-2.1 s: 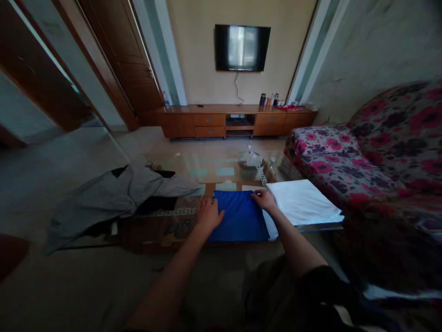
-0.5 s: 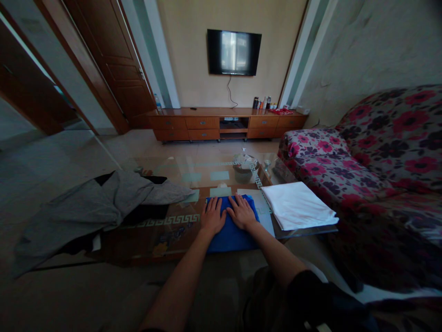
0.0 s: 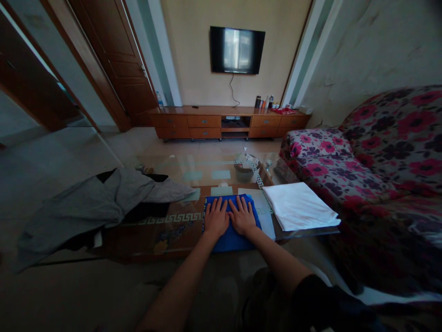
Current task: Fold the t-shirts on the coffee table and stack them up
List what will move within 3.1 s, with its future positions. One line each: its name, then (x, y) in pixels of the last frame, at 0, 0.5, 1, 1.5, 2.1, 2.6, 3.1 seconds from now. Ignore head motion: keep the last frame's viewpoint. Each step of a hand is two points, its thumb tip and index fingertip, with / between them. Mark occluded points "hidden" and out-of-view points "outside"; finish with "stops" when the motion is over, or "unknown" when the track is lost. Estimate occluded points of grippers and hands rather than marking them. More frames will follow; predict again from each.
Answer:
blue t-shirt: (231, 224) (231, 219) (226, 212) (227, 212) (225, 212) (225, 214) (220, 219)
left hand: (227, 212)/(227, 200) (222, 217)/(220, 212) (222, 221)/(219, 207) (224, 225)/(224, 211) (220, 222)/(215, 207) (222, 250)/(226, 227) (233, 255)/(233, 224)
right hand: (229, 212)/(230, 200) (229, 222)/(232, 207) (226, 220)/(229, 205) (226, 219)/(230, 205) (230, 215)/(241, 201) (240, 213)/(250, 205) (235, 220)/(234, 218)

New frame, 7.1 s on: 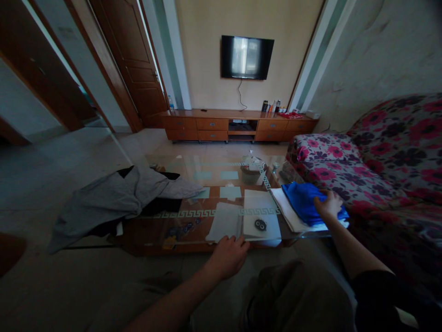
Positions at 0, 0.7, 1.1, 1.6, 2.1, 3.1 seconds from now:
left hand: (245, 255)/(248, 248) (243, 256)/(242, 253) (243, 259)/(243, 255) (242, 259)/(242, 255) stops
right hand: (311, 198)/(311, 194) (298, 196)/(300, 198) (291, 201)/(293, 194) (296, 201)/(296, 199) (306, 217)/(301, 209) (326, 211)/(333, 209)

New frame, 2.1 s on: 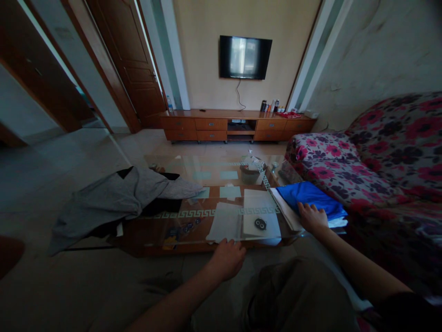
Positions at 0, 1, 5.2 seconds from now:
blue t-shirt: (311, 199) (310, 203) (321, 199)
grey t-shirt: (119, 196) (119, 196) (227, 225)
left hand: (243, 260)/(242, 256) (242, 261)/(241, 257) (216, 203)/(215, 202)
right hand: (305, 215)/(300, 207) (324, 209)/(331, 207) (251, 201)/(250, 191)

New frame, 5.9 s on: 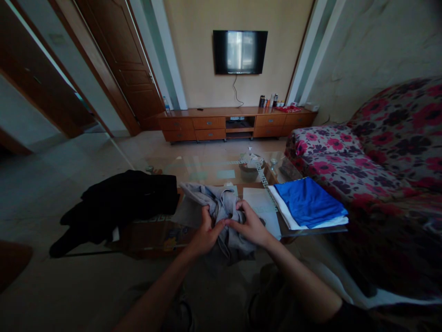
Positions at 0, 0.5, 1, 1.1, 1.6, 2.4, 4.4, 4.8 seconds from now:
grey t-shirt: (221, 219) (232, 222) (237, 247) (235, 253) (210, 239) (229, 235) (202, 222) (218, 204)
left hand: (223, 219)/(215, 207) (213, 213)/(203, 207) (226, 253)/(231, 238) (223, 251)/(226, 247) (188, 200)/(202, 198) (190, 208)/(182, 202) unknown
right hand: (231, 219)/(234, 210) (259, 190)/(250, 193) (244, 212)/(240, 217) (252, 207)/(243, 216) (247, 235)/(241, 229) (281, 193)/(274, 192) (374, 150)/(374, 153) (290, 146)/(292, 145)

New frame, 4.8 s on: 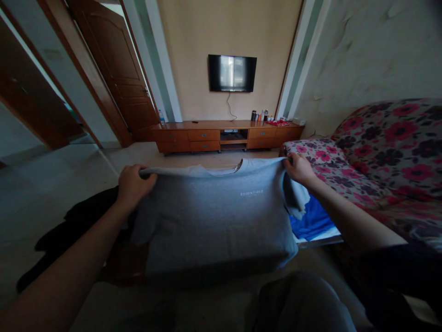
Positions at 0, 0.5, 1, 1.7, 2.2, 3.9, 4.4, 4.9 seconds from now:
left hand: (154, 175)/(147, 170) (176, 183)/(175, 183) (202, 190)/(203, 188) (203, 185)/(200, 178) (211, 190)/(209, 184) unknown
right hand: (285, 161)/(287, 159) (264, 177)/(263, 176) (242, 184)/(240, 183) (238, 182)/(238, 177) (228, 186)/(230, 182) (228, 224)/(222, 221) (226, 228)/(220, 224) (226, 239)/(221, 228)

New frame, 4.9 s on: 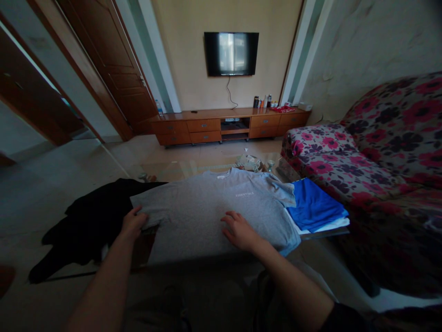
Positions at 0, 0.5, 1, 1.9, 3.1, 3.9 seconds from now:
right hand: (226, 232)/(221, 221) (230, 243)/(224, 230) (231, 244)/(225, 230) (231, 244)/(225, 229) (229, 241)/(225, 229) (230, 241)/(226, 228)

